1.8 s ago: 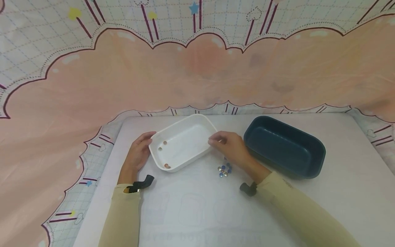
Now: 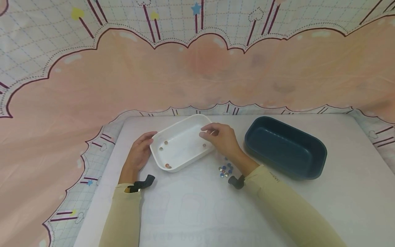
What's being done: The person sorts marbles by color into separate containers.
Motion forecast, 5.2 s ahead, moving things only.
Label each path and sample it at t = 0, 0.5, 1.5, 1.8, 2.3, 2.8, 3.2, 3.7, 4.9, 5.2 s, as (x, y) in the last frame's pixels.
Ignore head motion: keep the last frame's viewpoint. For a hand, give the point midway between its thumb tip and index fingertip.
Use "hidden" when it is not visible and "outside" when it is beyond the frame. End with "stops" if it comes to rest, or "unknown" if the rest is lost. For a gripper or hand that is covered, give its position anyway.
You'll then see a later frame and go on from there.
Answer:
right hand: (197, 132) (201, 135) (211, 148) (213, 152) (215, 159) (216, 164) stops

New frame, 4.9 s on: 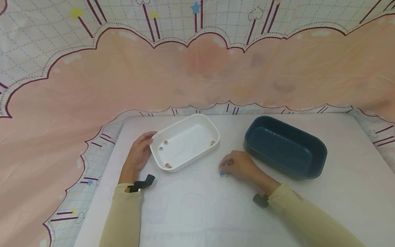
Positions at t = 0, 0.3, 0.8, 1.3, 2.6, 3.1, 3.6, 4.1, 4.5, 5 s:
amber glass marble: (220, 169) (220, 169) (221, 168) (221, 165) (217, 156) (217, 147) (213, 142) (209, 138) (206, 138) (206, 138)
right hand: (215, 167) (216, 166) (216, 164) (217, 162) (213, 155) (213, 147) (210, 140) (207, 137) (204, 137) (203, 136)

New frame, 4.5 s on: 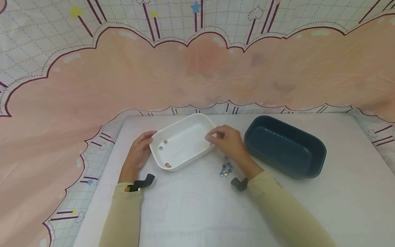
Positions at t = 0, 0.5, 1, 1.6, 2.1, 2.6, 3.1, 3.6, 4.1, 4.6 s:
right hand: (204, 136) (203, 136) (203, 135) (205, 136) (209, 140) (214, 146) (216, 155) (218, 162) (219, 167) (219, 170)

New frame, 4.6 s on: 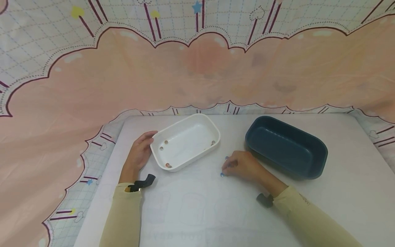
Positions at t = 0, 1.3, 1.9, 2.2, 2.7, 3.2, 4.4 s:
amber glass marble: (223, 171) (223, 171) (223, 170) (224, 170) (224, 169) (223, 165) (220, 150)
right hand: (219, 170) (219, 170) (219, 169) (219, 168) (219, 166) (220, 162) (216, 149)

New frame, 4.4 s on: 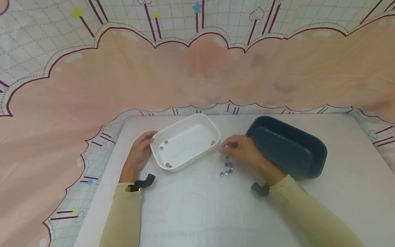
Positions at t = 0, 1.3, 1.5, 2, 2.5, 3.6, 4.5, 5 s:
amber glass marble: (220, 150) (209, 136) (208, 136) (206, 136) (204, 135) (206, 149) stops
right hand: (216, 148) (207, 134) (205, 135) (203, 135) (202, 134) (210, 135) (217, 144) (220, 149)

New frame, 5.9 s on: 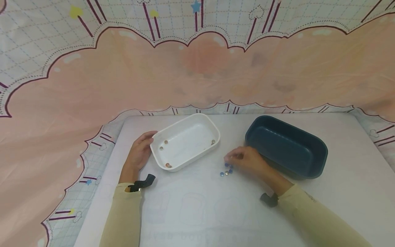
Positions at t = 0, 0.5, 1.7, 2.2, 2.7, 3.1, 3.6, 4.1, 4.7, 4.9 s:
right hand: (222, 160) (223, 164) (223, 171) (222, 172) (222, 172) (222, 172) (222, 172) (221, 170) (221, 167) (220, 166)

